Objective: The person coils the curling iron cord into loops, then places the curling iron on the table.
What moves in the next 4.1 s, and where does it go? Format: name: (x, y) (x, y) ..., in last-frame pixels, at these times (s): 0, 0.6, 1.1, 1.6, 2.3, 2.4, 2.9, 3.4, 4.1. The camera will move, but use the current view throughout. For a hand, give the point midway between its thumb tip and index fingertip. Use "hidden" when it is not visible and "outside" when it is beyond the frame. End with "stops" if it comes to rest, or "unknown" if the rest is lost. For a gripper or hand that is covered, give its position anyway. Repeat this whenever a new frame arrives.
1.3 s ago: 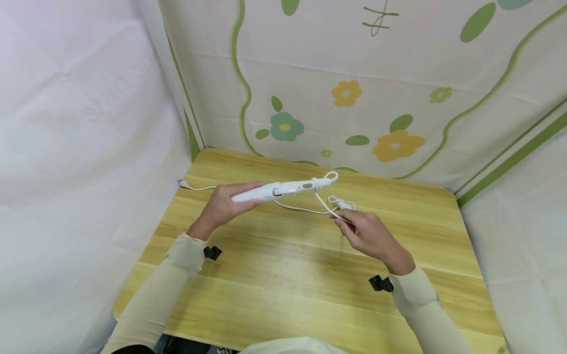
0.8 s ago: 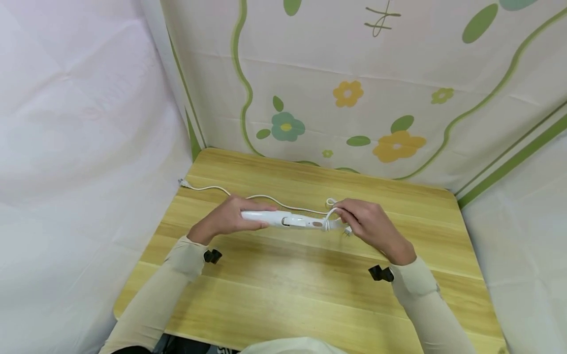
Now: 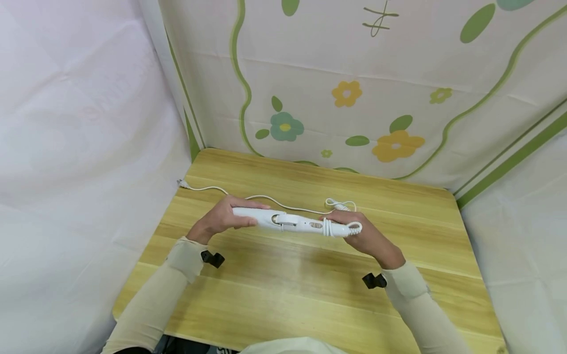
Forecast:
white curling iron with attached cord: (289, 222) (289, 204) (280, 189) (279, 192) (286, 219) (288, 223) (289, 229) (288, 210) (281, 193)
left hand: (261, 216) (263, 204) (255, 194) (256, 195) (265, 218) (265, 222) (263, 224) (260, 208) (256, 196)
right hand: (326, 227) (321, 222) (324, 227) (327, 225) (329, 213) (328, 213) (326, 218) (320, 223) (320, 220)

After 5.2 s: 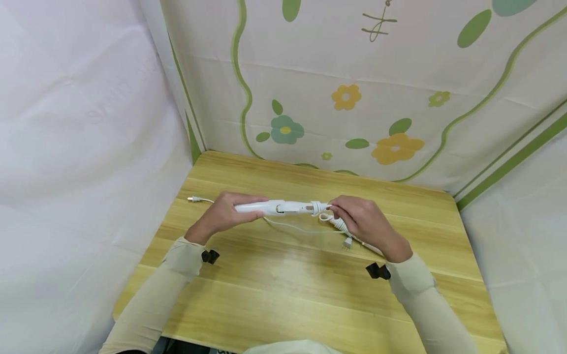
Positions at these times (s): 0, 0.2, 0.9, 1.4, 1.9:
white curling iron with attached cord: (283, 207) (286, 218) (289, 219) (289, 203) hidden
right hand: (331, 210) (329, 209) (320, 217) (317, 218) unknown

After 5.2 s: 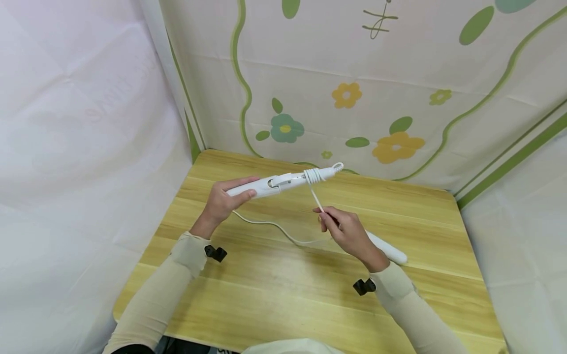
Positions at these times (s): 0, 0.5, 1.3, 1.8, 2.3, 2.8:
white curling iron with attached cord: (280, 183) (285, 197) (289, 230) (293, 219) (291, 201) hidden
left hand: (255, 187) (264, 199) (264, 221) (265, 213) (264, 199) unknown

